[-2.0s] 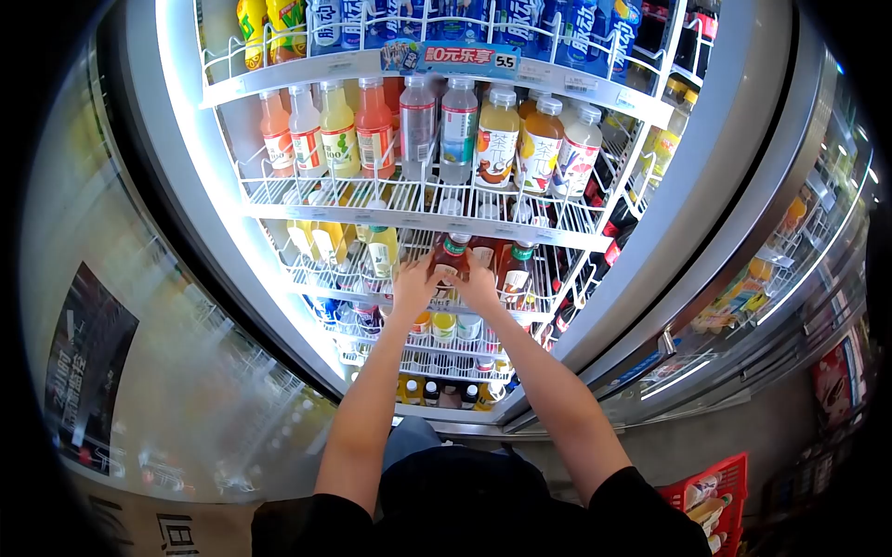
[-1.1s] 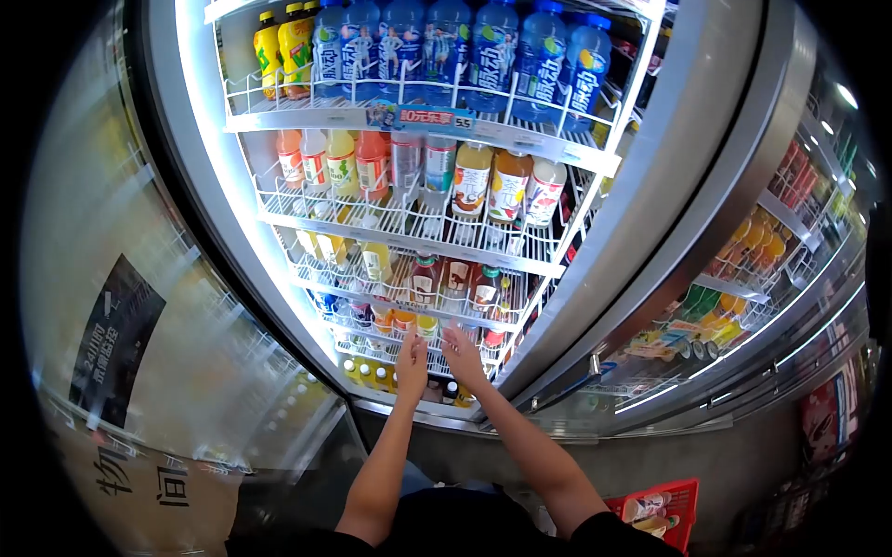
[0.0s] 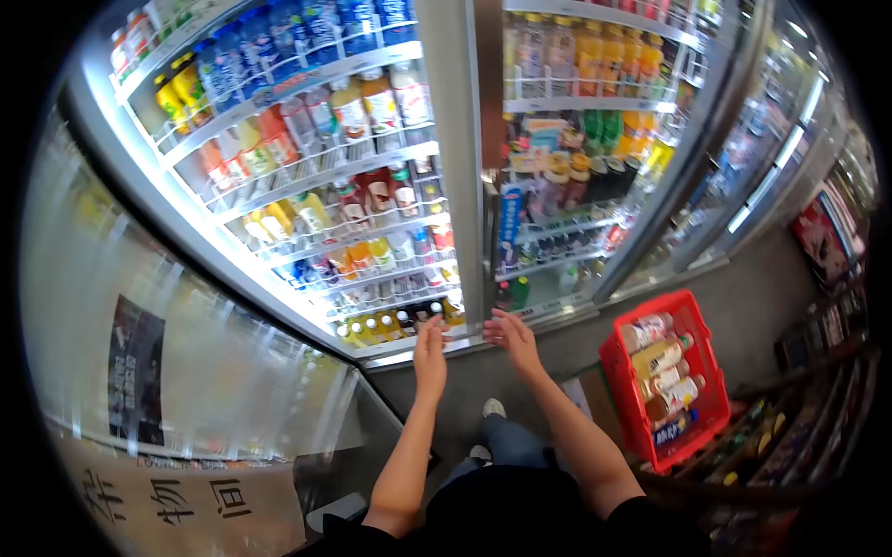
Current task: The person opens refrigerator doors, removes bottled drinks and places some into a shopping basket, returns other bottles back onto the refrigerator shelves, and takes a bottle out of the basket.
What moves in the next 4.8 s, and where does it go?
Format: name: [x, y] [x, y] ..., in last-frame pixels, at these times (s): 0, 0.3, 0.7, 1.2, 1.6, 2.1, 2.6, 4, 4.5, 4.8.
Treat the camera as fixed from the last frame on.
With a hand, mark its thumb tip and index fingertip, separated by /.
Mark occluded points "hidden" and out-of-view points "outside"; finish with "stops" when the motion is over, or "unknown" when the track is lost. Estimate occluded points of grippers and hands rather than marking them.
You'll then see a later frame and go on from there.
glass refrigerator door: [174, 355] [174, 355] [174, 355] [174, 355] [174, 355] [174, 355] [174, 355] [290, 146] [302, 155] [304, 152]
amber tea bottle with yellow and white label: [677, 397] [677, 397] [677, 397] [670, 390] [657, 396] [674, 378] [648, 362] [514, 244] [521, 259] [530, 260]
left hand: [435, 329]/[440, 318] [486, 365]/[493, 355] [618, 383]/[621, 372] [683, 400]/[677, 379] [681, 417]/[680, 387] [699, 407]/[693, 375] [675, 369]/[670, 353] [495, 214]/[469, 224] [496, 213]/[469, 226] [494, 222]/[476, 249]
right hand: [504, 320]/[493, 311] [569, 355]/[559, 342] [677, 376]/[670, 361] [714, 397]/[717, 387] [690, 390]/[689, 391] [699, 389]/[703, 379] [684, 375]/[683, 355] [520, 245]/[521, 232] [520, 266]/[522, 252] [537, 276]/[538, 257]

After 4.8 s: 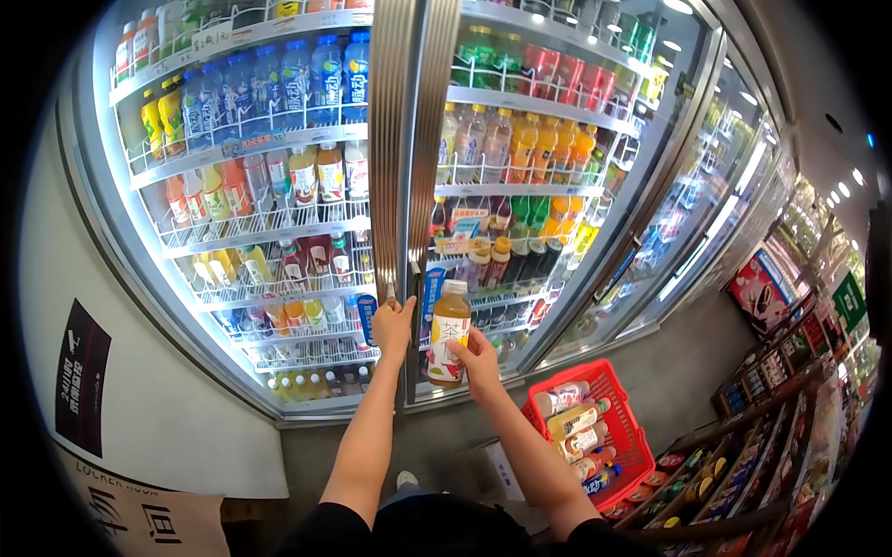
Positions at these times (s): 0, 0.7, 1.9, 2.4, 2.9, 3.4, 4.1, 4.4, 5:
glass refrigerator door: [258, 209] [256, 365] [60, 298] stops
amber tea bottle with yellow and white label: [449, 333] [454, 397] [417, 401] [390, 368] [312, 321] [320, 309] [337, 259] [335, 217] [322, 169]
left hand: [416, 297]/[398, 320] [365, 418]/[384, 434] [352, 422]/[342, 401] [340, 382]/[338, 362] [301, 352]/[300, 331] [310, 336]/[302, 312] [334, 281]/[324, 265] [325, 236]/[315, 215] [317, 180]/[310, 162]
right hand: [449, 347]/[452, 331] [465, 418]/[463, 392] [428, 429]/[424, 400] [397, 389]/[398, 365] [306, 340]/[317, 309] [322, 332]/[328, 296] [349, 273]/[353, 246] [341, 236]/[349, 211] [328, 179]/[334, 152]

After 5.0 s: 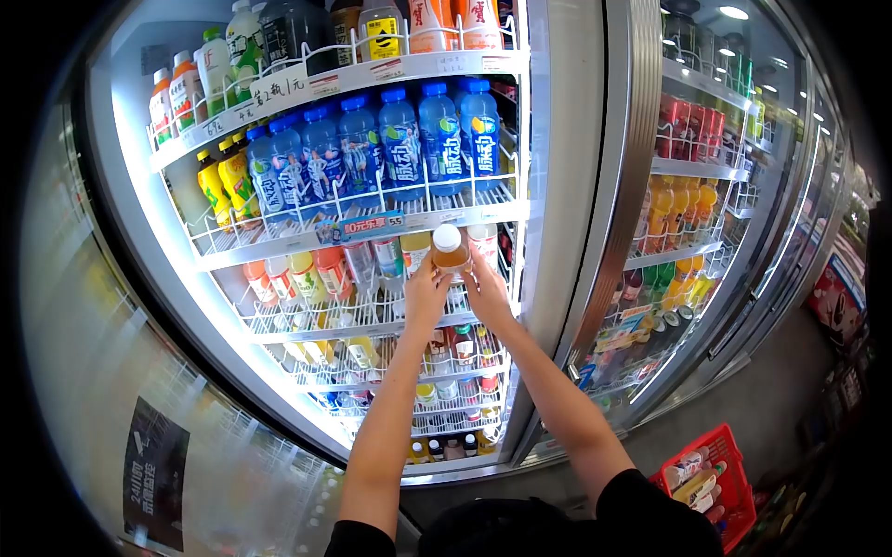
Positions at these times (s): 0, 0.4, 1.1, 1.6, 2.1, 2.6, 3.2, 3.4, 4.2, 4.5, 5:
pale yellow tea bottle with green neck band: [697, 485] [697, 485] [697, 485] [697, 485] [697, 485] [697, 485] [697, 485] [697, 485] [701, 483] [704, 483] [726, 499]
left hand: [451, 274]/[439, 251] [450, 289]/[436, 271] [442, 315]/[430, 290] [467, 383]/[467, 365] [619, 466]/[627, 455] [679, 550]/[685, 543] [704, 506]/[706, 499] [704, 489]/[705, 481] [703, 500]/[709, 469] [704, 501]/[707, 469] [732, 518]/[732, 495]
right hand: [466, 274]/[473, 241] [460, 282]/[472, 255] [467, 306]/[481, 278] [516, 397]/[521, 376] [675, 495]/[685, 477] outside/[711, 553] [736, 535]/[734, 524] [744, 515]/[735, 507] [710, 495]/[708, 490] [718, 495]/[714, 490] [737, 511]/[732, 507]

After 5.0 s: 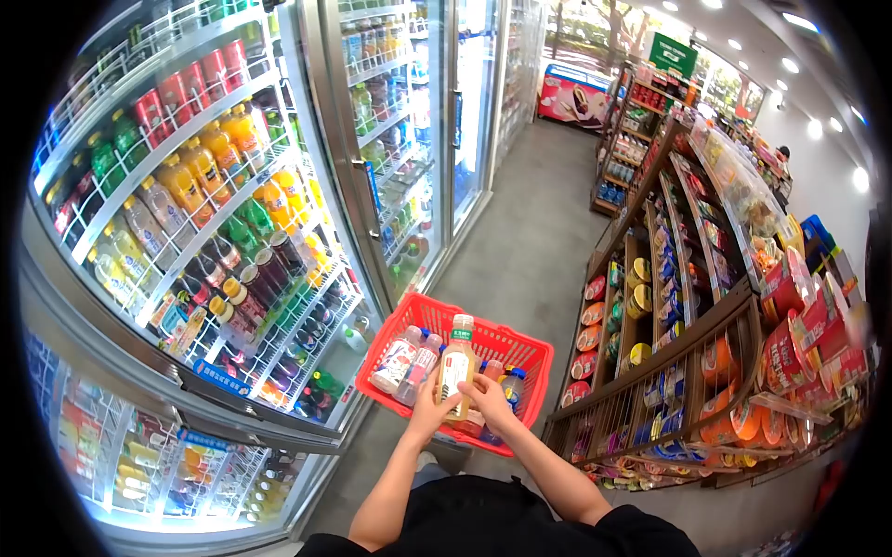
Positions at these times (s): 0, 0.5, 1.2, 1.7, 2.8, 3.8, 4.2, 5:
pale yellow tea bottle with green neck band: [454, 369] [462, 417] [385, 461] [259, 437] [220, 413] [273, 475] [277, 501] [229, 538]
left hand: [460, 395]/[444, 368] [466, 437]/[460, 418] [385, 484]/[372, 466] [252, 465]/[242, 448] [166, 398]/[182, 415] [240, 544]/[262, 550] outside outside/[224, 551]
right hand: [461, 384]/[460, 377] [476, 438]/[473, 417] [394, 477]/[386, 459] [258, 456]/[251, 437] [210, 436]/[210, 416] [280, 499]/[267, 476] [288, 525]/[272, 502] outside/[220, 541]

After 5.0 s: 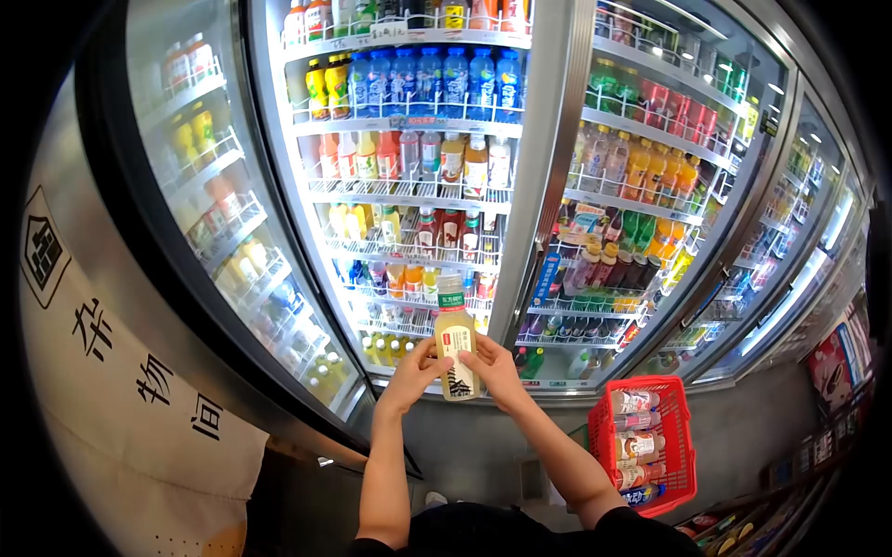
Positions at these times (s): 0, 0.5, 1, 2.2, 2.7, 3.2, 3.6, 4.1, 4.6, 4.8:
pale yellow tea bottle with green neck band: [456, 341] [384, 339] [395, 318] [445, 264] [437, 288] [396, 278] [366, 265] [338, 232] [328, 213] [330, 212]
left hand: [451, 359]/[446, 340] [377, 355]/[379, 340] [388, 330]/[393, 320] [441, 275]/[439, 269] [435, 300]/[430, 292] [394, 291]/[390, 287] [365, 278]/[362, 273] [336, 241]/[335, 238] [332, 234]/[321, 230] [334, 233]/[320, 229]
right hand: [461, 356]/[463, 334] [389, 360]/[394, 334] [397, 338]/[410, 313] [452, 278]/[457, 257] [444, 303]/[447, 284] [404, 291]/[407, 278] [372, 278]/[375, 259] [341, 243]/[343, 230] [328, 224]/[336, 205] [329, 225]/[336, 206]

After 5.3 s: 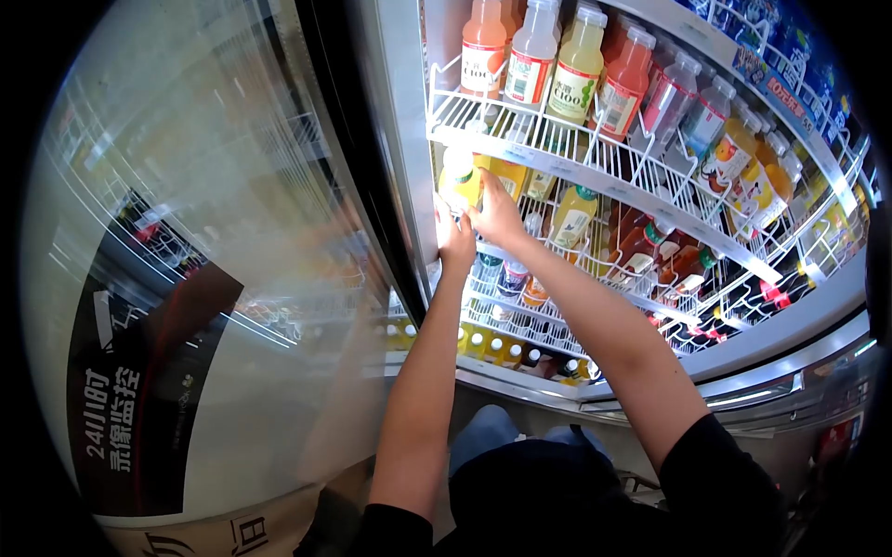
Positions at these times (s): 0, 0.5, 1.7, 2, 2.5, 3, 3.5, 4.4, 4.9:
pale yellow tea bottle with green neck band: [460, 181] [460, 189] [480, 196] [480, 196] [480, 196] [480, 196] [480, 196] [480, 196] hidden
left hand: [465, 213]/[435, 192] [466, 233]/[446, 200] [625, 368]/[626, 338] [710, 436]/[714, 410] [720, 497]/[724, 479] outside/[698, 545] outside [743, 545]/[745, 538] [732, 550]/[729, 546]
right hand: [462, 203]/[479, 171] [470, 207]/[484, 177] [677, 398]/[674, 368] [754, 450]/[754, 428] [764, 517]/[768, 501] outside unknown

